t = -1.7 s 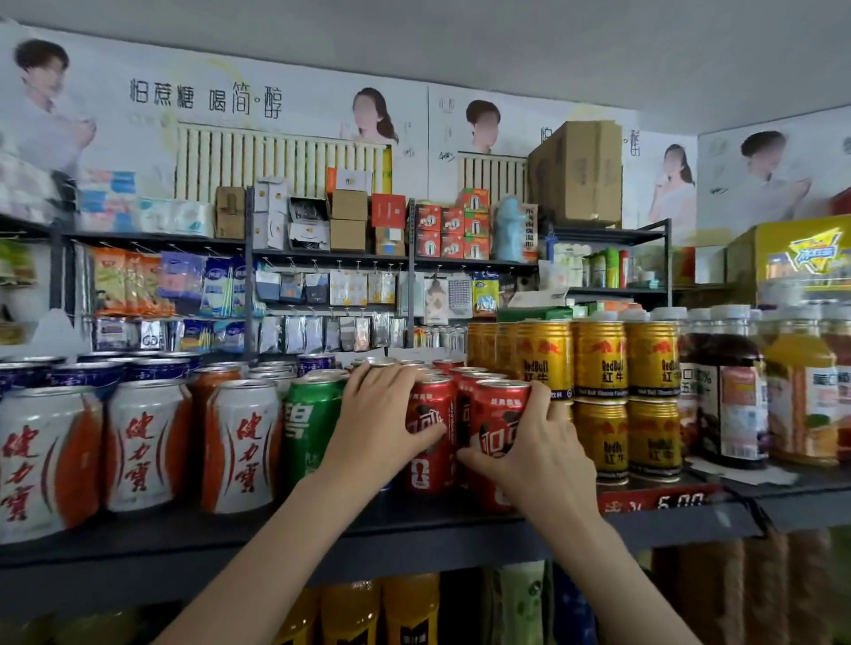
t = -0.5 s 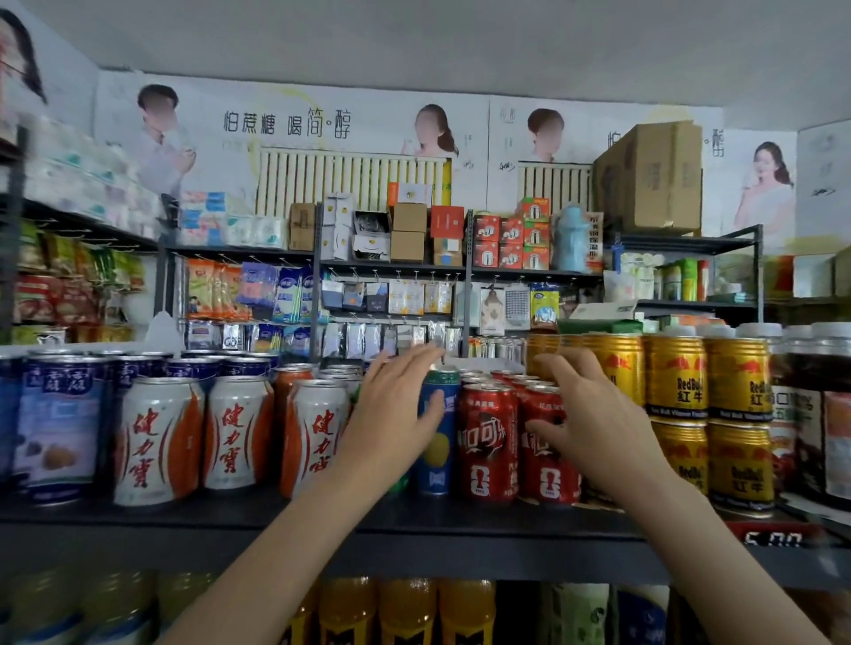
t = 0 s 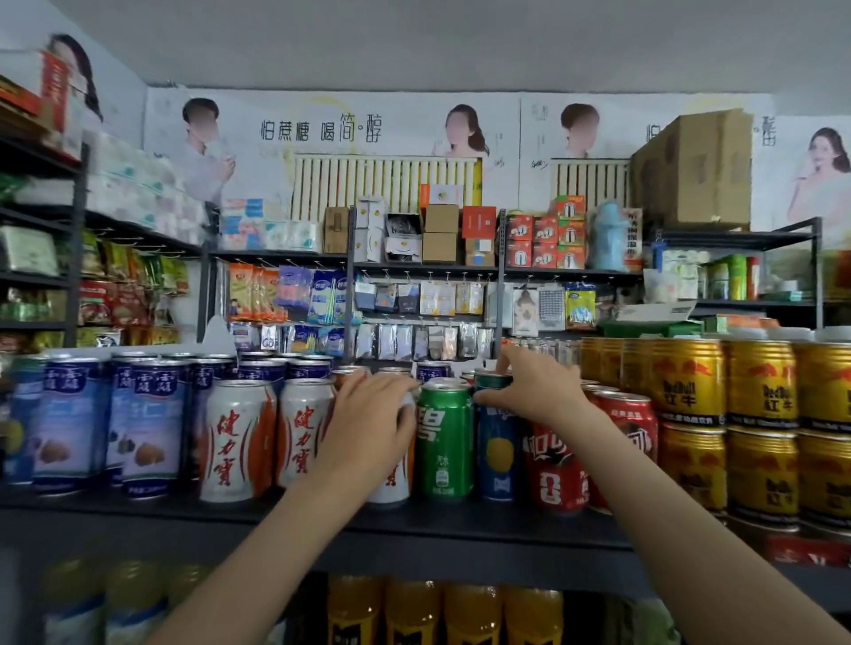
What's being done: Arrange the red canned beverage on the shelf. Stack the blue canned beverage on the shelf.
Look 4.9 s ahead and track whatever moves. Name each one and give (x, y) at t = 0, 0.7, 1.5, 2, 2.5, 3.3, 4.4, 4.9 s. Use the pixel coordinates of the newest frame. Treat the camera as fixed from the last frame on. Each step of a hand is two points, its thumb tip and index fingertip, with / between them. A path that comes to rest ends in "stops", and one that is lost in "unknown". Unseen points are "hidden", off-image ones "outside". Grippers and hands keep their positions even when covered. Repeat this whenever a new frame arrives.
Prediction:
blue can with yellow fruit and green rim: (496, 436) (224, 354) outside outside (2, 424) (10, 414) stops
white and orange Jianlibao can: (239, 440) (239, 440) (239, 440) (239, 440) (239, 440) (239, 440) (220, 443) (237, 442)
left hand: (416, 387)/(428, 364) (269, 352)/(264, 306) (8, 381)/(6, 330) outside/(12, 379) (24, 420)/(35, 379) (169, 366)/(179, 313) (253, 417)/(250, 387) (276, 420)/(276, 389)
right hand: (468, 390)/(499, 371) (195, 283)/(260, 263) outside (4, 373)/(16, 355) (28, 388)/(48, 357) (248, 356)/(255, 343) (350, 384)/(353, 365) (365, 346)/(353, 340)

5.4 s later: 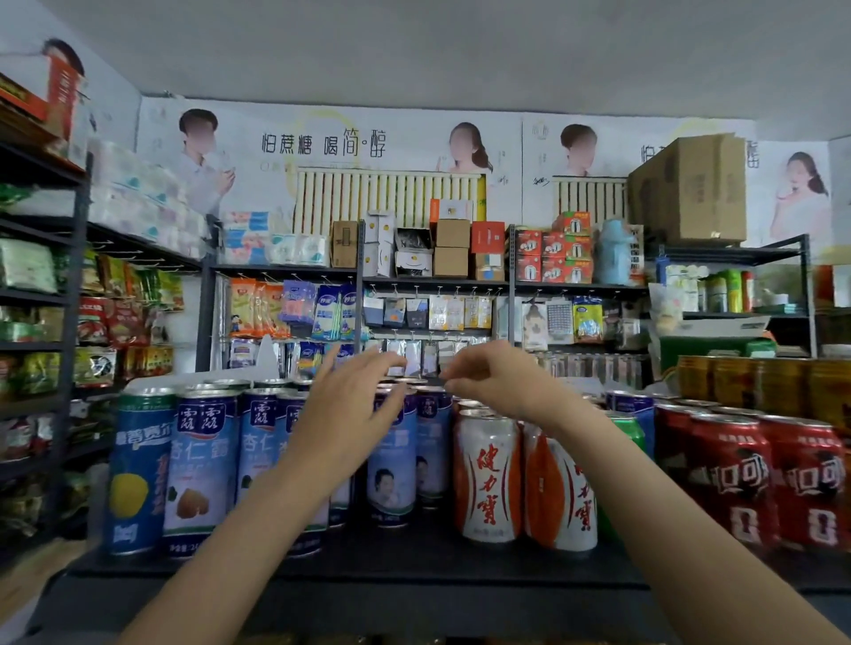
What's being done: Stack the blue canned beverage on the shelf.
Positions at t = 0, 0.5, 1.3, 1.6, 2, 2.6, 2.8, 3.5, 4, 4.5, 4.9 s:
red Coca-Cola can: hidden hidden hidden (349, 454) (349, 454) (353, 459) (351, 450) (406, 315) (396, 339) (420, 339) (649, 384)
blue almond drink can: hidden (339, 455) (343, 456) (340, 343) (287, 323) (280, 338) (275, 330) (339, 364) (341, 444) stops
blue almond drink can with portrait: (391, 459) (380, 456) (424, 462) stops
left hand: (409, 376)/(413, 348) (341, 375)/(335, 394) (371, 400)/(346, 381) (360, 292)/(335, 264) (316, 282)/(281, 251) (313, 305)/(279, 274) (306, 292)/(271, 264) (374, 317)/(353, 289) (361, 386)/(348, 382) (382, 324)/(388, 317) (585, 388)/(585, 341)
right hand: (443, 384)/(436, 379) (363, 414)/(379, 392) (381, 392)/(378, 377) (373, 373)/(374, 363) (347, 411)/(319, 382) (332, 436)/(341, 414) (339, 413)/(341, 394) (380, 279)/(425, 249) (369, 302)/(413, 277) (396, 301)/(441, 272) (620, 340)/(652, 301)

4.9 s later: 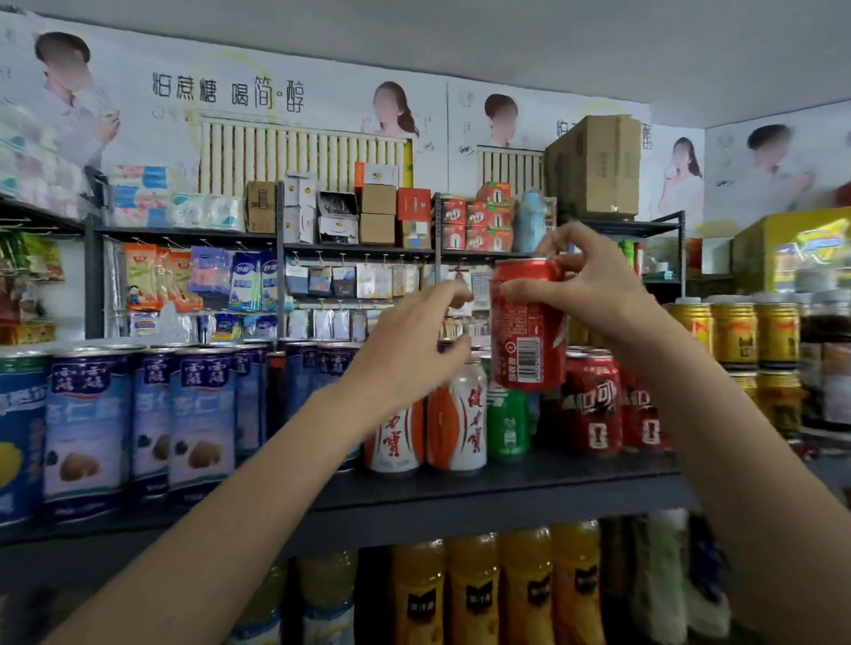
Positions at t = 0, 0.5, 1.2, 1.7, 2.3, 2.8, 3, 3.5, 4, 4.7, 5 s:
red Coca-Cola can: (528, 324) (571, 412) (597, 404) (558, 403) (551, 406) (557, 408) (555, 405) (550, 399) stops
blue almond drink can: hidden (546, 350) (546, 350) (546, 350) (546, 350) (546, 350) (546, 350) (542, 312) (537, 266) (271, 401) (274, 413)
left hand: (475, 329)/(476, 289) (539, 376)/(529, 350) (537, 380)/(522, 330) (412, 360)/(406, 339) (503, 394)/(462, 354) (540, 373)/(514, 344) (536, 366)/(514, 352) (512, 339)/(505, 338) (548, 285)/(502, 210) (281, 368)/(264, 332) (262, 352)/(271, 333)
right hand: (500, 285)/(530, 252) (544, 394)/(562, 361) (556, 423)/(609, 361) (525, 426)/(560, 358) (524, 454)/(557, 374) (528, 417)/(544, 336) (522, 418)/(537, 333) (502, 355)/(516, 344) (518, 235)/(536, 221) (245, 350)/(276, 330) (266, 376)/(283, 352)

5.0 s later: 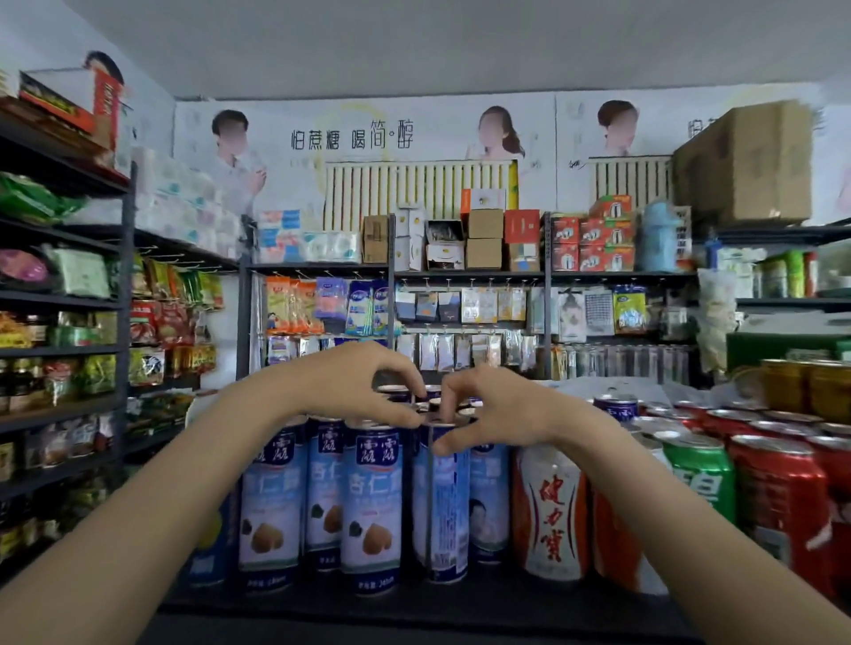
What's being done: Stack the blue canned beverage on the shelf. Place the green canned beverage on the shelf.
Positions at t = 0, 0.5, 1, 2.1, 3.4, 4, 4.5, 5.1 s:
blue almond drink can: (441, 499) (439, 494) (431, 481) (434, 484) (449, 487) (449, 489) (432, 501) (426, 496)
blue almond drink can with portrait: (489, 499) (489, 499) (489, 499) (508, 333) (609, 363) (558, 332) (483, 496) (488, 505)
left hand: (427, 426)/(431, 401) (426, 406)/(374, 431) (418, 397)/(410, 406) (455, 432)/(444, 409) (472, 430)/(462, 403) (470, 435)/(462, 409) (455, 440)/(448, 415) (399, 403)/(412, 395)
right hand: (429, 451)/(444, 423) (429, 452)/(439, 418) (419, 437)/(431, 412) (494, 288)/(521, 269) (577, 342)/(603, 294) (538, 327)/(588, 263) (446, 496)/(488, 399) (413, 425)/(412, 404)

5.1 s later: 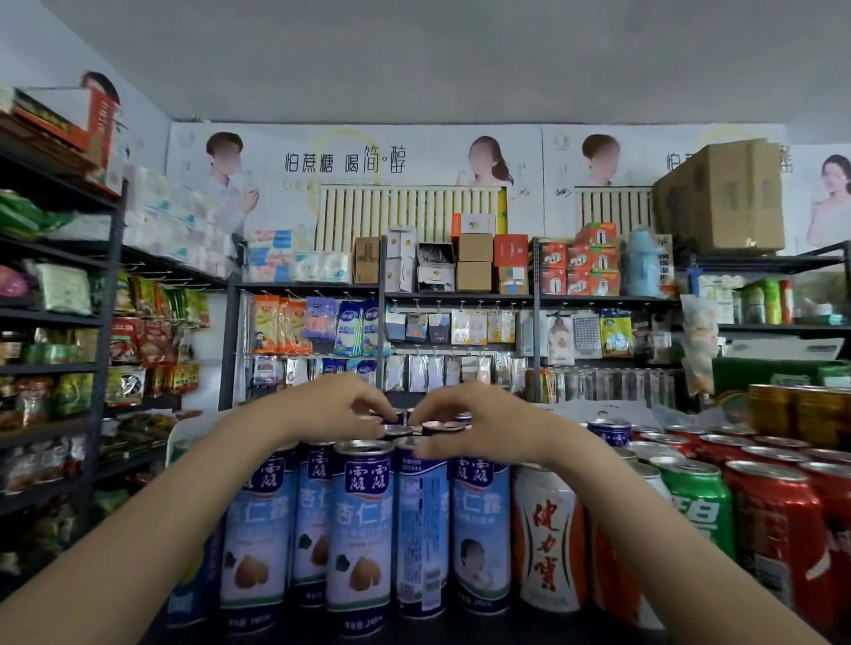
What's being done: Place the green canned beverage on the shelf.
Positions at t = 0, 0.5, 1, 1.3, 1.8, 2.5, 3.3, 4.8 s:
green Sprite can: hidden hidden hidden hidden hidden (281, 511) (281, 511) (266, 527)
blue almond drink can: (422, 527) (424, 505) (430, 508) (431, 527) (431, 527) (431, 527) hidden hidden
blue almond drink can: (360, 537) (360, 537) (360, 537) (363, 534) (395, 523) (404, 524) stops
blue almond drink can: (312, 524) (312, 524) (312, 524) (312, 524) (312, 524) (334, 521) (336, 523) (344, 533)
blue almond drink can: (257, 543) (257, 543) (257, 543) (257, 543) (254, 535) (229, 548) (238, 544) (164, 556)
left hand: (393, 427)/(405, 419) (396, 440)/(411, 420) (379, 391)/(374, 396) (325, 431)/(330, 424) (285, 472)/(300, 435) (255, 476)/(291, 442) (287, 472)/(297, 424) (207, 461)/(212, 408)
right hand: (408, 450)/(406, 429) (408, 478)/(415, 432) (409, 434)/(420, 411) (318, 468)/(331, 438) (345, 467)/(365, 419) (315, 484)/(326, 432) (331, 489)/(334, 432) (300, 456)/(286, 449)

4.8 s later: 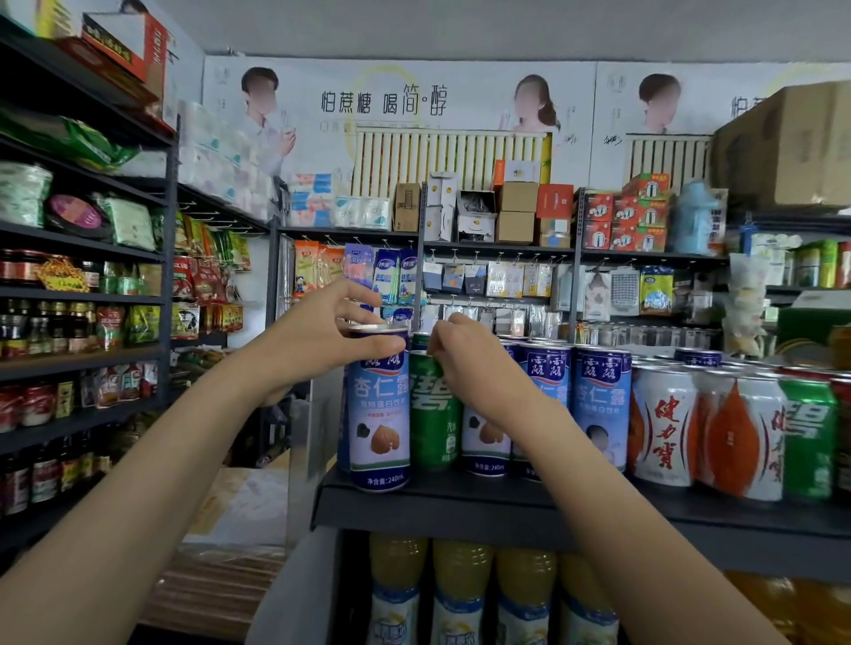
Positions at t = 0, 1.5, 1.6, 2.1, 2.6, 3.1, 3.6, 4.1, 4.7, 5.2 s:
green Sprite can: (433, 403) (550, 410) (549, 410) (689, 413) outside outside outside outside outside outside
blue almond drink can: (378, 410) (432, 414) stops
left hand: (407, 339)/(391, 302) (465, 343)/(444, 338) (464, 346)/(446, 333) (600, 326)/(602, 294) (798, 391)/(761, 367) (802, 381)/(769, 375) (804, 384)/(769, 380) (807, 382)/(778, 378) (747, 335)/(735, 344) (685, 338)/(686, 365)
right hand: (445, 354)/(430, 348) (499, 385)/(560, 332) (499, 388)/(559, 334) (637, 382)/(705, 336) outside (814, 442)/outside (808, 450)/outside (812, 452)/outside (781, 349)/(776, 336) (675, 356)/(675, 344)

